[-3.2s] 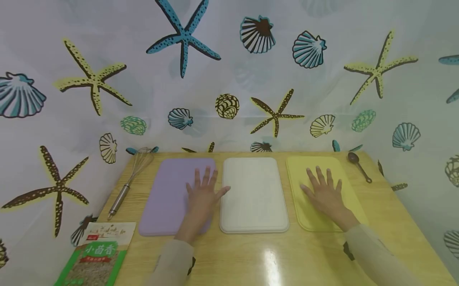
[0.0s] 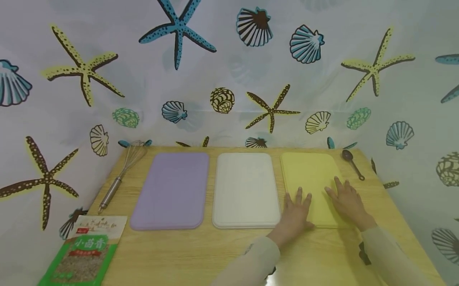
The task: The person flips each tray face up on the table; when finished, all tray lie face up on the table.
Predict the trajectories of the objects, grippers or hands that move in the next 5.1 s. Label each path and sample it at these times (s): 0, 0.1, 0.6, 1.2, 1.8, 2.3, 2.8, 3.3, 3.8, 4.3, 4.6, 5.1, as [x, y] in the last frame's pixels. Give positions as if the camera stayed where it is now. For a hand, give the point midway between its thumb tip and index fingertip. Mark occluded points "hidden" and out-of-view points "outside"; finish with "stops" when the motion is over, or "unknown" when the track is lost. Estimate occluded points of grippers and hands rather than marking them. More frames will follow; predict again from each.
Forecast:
yellow tray: [318, 188] [318, 188] [318, 188] [318, 188] [321, 187] [323, 183] [322, 180] [321, 177] [320, 175] [320, 173] [316, 171] [311, 168]
left hand: [292, 204] [292, 204] [288, 206] [288, 206] [288, 207] [288, 205] [289, 204] [289, 204] [290, 203] [293, 202] [294, 199] [294, 192]
right hand: [309, 179] [309, 180] [308, 182] [314, 180] [326, 178] [327, 170] [324, 164] [322, 159] [319, 154] [316, 150] [309, 147] [300, 146]

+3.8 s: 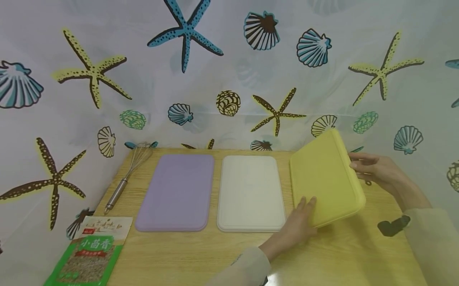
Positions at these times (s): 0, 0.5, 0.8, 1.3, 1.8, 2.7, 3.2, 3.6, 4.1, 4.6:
yellow tray: [326, 179] [326, 177] [322, 175] [317, 172] [311, 169] [303, 168] [298, 170] [297, 174] [298, 180] [297, 182]
left hand: [295, 207] [299, 205] [300, 202] [300, 196] [298, 184] [290, 176] [285, 173] [281, 176] [274, 182] [275, 184]
right hand: [326, 158] [322, 153] [315, 150] [306, 149] [298, 147] [284, 149] [276, 151] [273, 153] [275, 155] [291, 180]

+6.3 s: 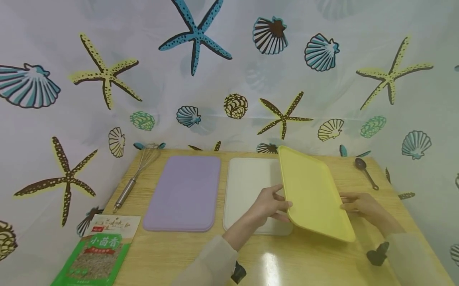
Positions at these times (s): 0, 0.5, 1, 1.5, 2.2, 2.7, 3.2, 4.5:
yellow tray: [313, 193] [321, 196] [326, 197] [332, 198] [338, 199] stops
left hand: [269, 189] [270, 195] [274, 199] [278, 199] [283, 202] [283, 202] [283, 204] [264, 189]

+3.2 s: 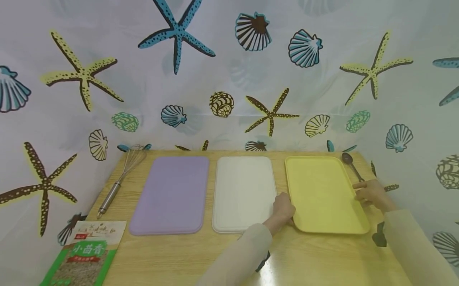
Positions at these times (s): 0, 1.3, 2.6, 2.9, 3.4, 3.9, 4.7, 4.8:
left hand: [272, 202] [252, 188] [214, 191] stops
right hand: [331, 187] [330, 187] [250, 180] [248, 186] [248, 187] [251, 184] [258, 181] [258, 180]

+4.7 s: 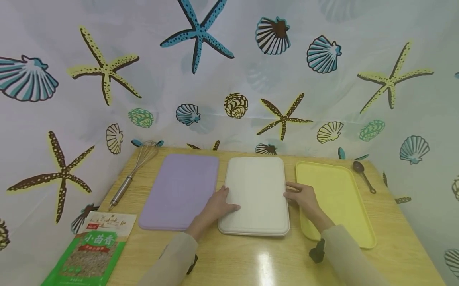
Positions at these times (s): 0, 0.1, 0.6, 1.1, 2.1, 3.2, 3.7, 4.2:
white tray: [255, 195] [255, 194] [255, 191] [254, 188] [255, 187] [256, 184] stops
left hand: [222, 192] [222, 192] [221, 190] [222, 188] [226, 200] [228, 211] [230, 211] [233, 211]
right hand: [268, 183] [268, 183] [267, 177] [263, 169] [261, 165] [257, 159] [254, 157] [253, 155]

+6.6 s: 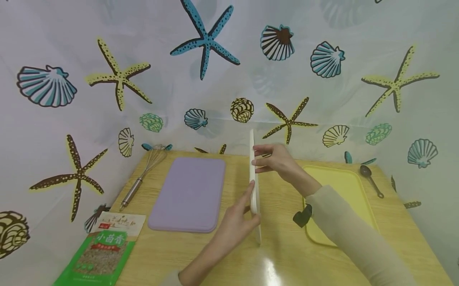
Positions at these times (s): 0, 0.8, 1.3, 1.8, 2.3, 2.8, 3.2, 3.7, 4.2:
white tray: [254, 183] [252, 185] [250, 186] [248, 186] [248, 186] [253, 186] [256, 192] [258, 196] [261, 196]
left hand: [242, 191] [235, 192] [229, 190] [222, 185] [214, 187] [214, 189] [214, 192] [214, 198] [218, 198]
right hand: [238, 154] [250, 173] [252, 185] [251, 192] [256, 192] [264, 187] [270, 189] [272, 190] [274, 190]

